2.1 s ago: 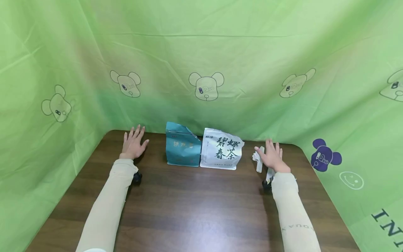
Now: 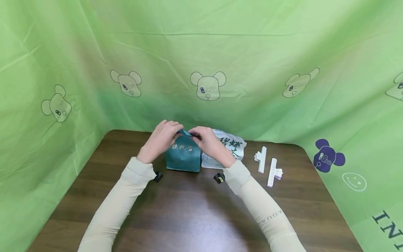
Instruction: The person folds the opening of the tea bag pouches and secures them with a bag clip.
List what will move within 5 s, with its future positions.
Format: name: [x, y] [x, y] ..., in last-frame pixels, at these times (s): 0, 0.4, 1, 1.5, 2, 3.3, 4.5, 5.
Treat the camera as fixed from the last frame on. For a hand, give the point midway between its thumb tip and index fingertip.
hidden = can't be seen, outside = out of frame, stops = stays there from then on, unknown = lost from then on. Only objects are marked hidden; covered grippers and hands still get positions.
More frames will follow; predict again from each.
teal tea pouch: [183, 150] [182, 157] [183, 161] stops
left hand: [194, 133] [193, 140] [196, 145] [202, 149] [205, 151] [205, 150] [204, 150] [201, 148]
right hand: [199, 136] [199, 143] [202, 149] stops

